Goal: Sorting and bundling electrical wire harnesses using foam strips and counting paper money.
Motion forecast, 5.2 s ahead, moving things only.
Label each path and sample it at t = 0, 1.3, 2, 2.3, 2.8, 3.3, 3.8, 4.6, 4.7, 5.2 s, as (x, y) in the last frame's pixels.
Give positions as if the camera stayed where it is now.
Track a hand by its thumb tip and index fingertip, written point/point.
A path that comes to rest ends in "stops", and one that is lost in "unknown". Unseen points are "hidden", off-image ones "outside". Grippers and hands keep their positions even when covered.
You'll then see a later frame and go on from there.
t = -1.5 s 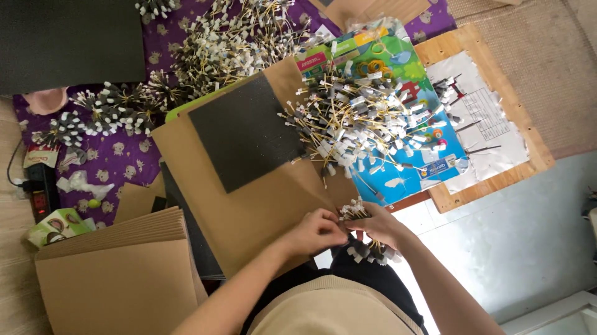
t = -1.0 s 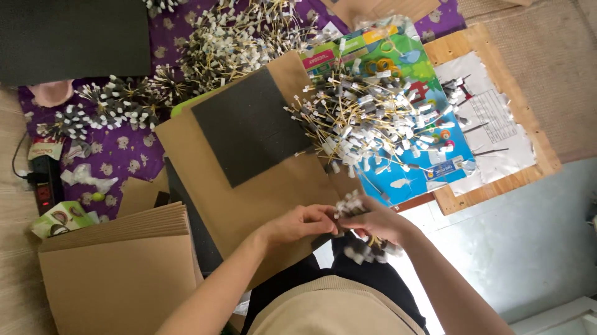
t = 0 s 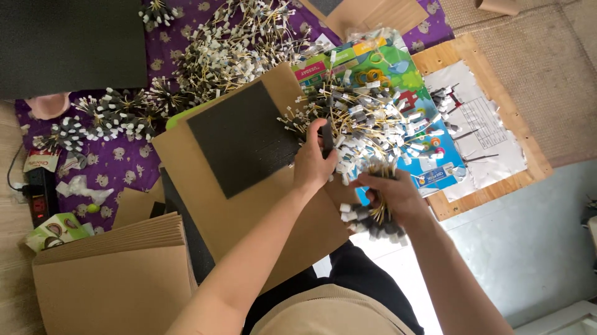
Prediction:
bundle of foam-wrapped yellow wire harnesses: (378, 207) (374, 209) (366, 231) (367, 233) (363, 247) (367, 258) (370, 255) (375, 250) (375, 250) (369, 251)
dark gray foam strip: (327, 138) (321, 214) (314, 212) (316, 206) (318, 210) (307, 221) (312, 220) (329, 233) (330, 232) (326, 212)
single yellow wire harness with white connectors: hidden (304, 173) (293, 171) (298, 175) (286, 191) (286, 254) (295, 245) (344, 220) (344, 220) (295, 202)
left hand: (336, 151)/(324, 120) (319, 205)/(310, 162) (316, 211)/(315, 220) (318, 205)/(314, 220) (321, 221)/(317, 198) (289, 193)/(316, 198) (296, 193)/(303, 183) (324, 269)/(328, 266) (327, 269)/(330, 267) (322, 236)/(326, 234)
right hand: (357, 176)/(362, 182) (360, 177)/(357, 179) (343, 202)/(342, 201) (337, 209)/(362, 215) (346, 213)/(351, 217) (351, 239)/(363, 232) (341, 242)/(352, 237) (351, 215)/(360, 220) (351, 216)/(360, 218) (350, 210)/(351, 211)

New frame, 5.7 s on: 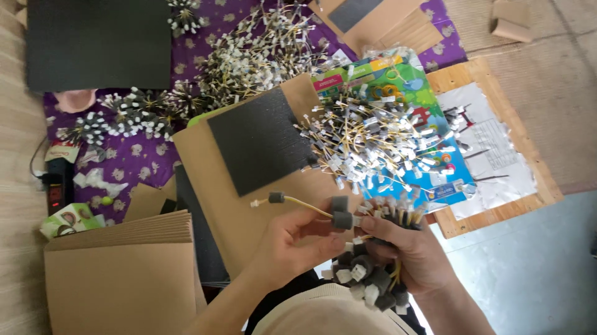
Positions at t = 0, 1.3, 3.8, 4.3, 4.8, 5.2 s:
bundle of foam-wrapped yellow wire harnesses: (381, 259) (371, 242) (268, 221) stops
dark gray foam strip: (341, 215) (338, 250) hidden hidden hidden hidden
single yellow wire harness with white connectors: (306, 205) (328, 225) hidden hidden hidden hidden
stack of folded banknotes: hidden hidden hidden hidden (427, 302) (367, 240)
left hand: (340, 244)/(342, 203) (335, 251)/(308, 271) unknown
right hand: (365, 219)/(366, 218) (359, 214)/(358, 187) unknown

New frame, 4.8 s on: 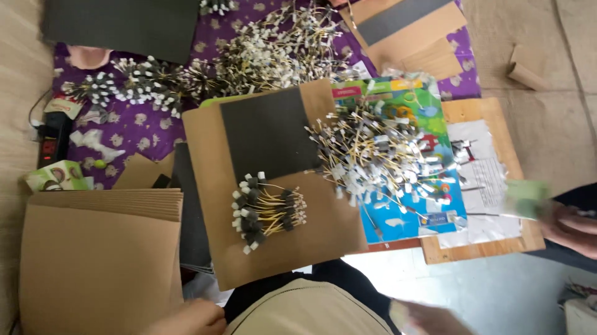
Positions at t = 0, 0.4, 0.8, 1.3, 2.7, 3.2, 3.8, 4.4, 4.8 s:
stack of folded banknotes: (401, 316) (362, 246) (359, 245) (345, 244) (364, 236) (374, 249) (370, 247) (361, 248) (355, 243)
left hand: (219, 324)/(209, 334) (349, 238)/(348, 220) (352, 229)/(342, 227) (329, 208)/(333, 222) outside unknown
right hand: (411, 314)/(399, 301) (370, 235)/(358, 236) (408, 211)/(351, 195) (377, 246)/(356, 200) (382, 201)/(357, 197) (384, 213)/(360, 212) (379, 213)/(356, 208) (375, 200)/(339, 193) (380, 201)/(341, 195)

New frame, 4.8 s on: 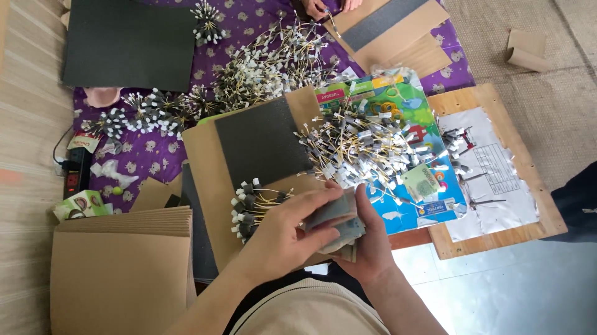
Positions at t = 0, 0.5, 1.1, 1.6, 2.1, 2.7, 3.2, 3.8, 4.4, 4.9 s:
stack of folded banknotes: (338, 225) (328, 231) (334, 239) (339, 233) (341, 233) (348, 232) (362, 228) (418, 254) (440, 229) (405, 218)
pink banknote: hidden (311, 202) (290, 204) (278, 198) (313, 208) (323, 201) (403, 178) (476, 158) outside hidden
left hand: (336, 234)/(340, 192) (309, 193)/(314, 189) (276, 166)/(276, 180) (265, 173)/(276, 173) (323, 215)/(328, 204) (331, 209)/(331, 202) (348, 208)/(347, 196) (473, 142)/(467, 113) (479, 192)/(474, 186) (402, 193)/(409, 190)
right hand: (361, 186)/(325, 184) (347, 194)/(312, 193) (346, 206)/(328, 203) (356, 198)/(339, 203) (353, 199)/(330, 197) (357, 196)/(340, 193) (373, 194)/(350, 191) (438, 227)/(420, 225) (465, 200)/(430, 191) (420, 189)/(391, 187)

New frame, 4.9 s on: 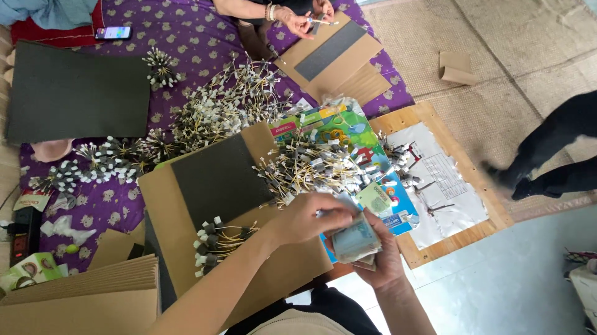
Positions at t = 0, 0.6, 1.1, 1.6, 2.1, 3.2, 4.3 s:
stack of folded banknotes: (355, 241) (341, 237) (328, 216) (323, 223) (328, 236) (286, 229) (305, 213)
green banknote: (374, 198) (374, 198) (374, 198) (374, 198) (374, 198) (374, 198) (335, 209)
left hand: (347, 219)/(354, 215) (329, 220)/(321, 228) (322, 204)/(317, 213) (316, 219)/(324, 188) (316, 227)/(331, 207) (289, 229)/(293, 229) (323, 231)/(325, 224)
right hand: (365, 211)/(341, 212) (347, 210)/(328, 211) (335, 189)/(318, 198) (339, 192)/(312, 209) (365, 200)/(319, 205) (386, 211)/(389, 203) (347, 229)/(346, 214)

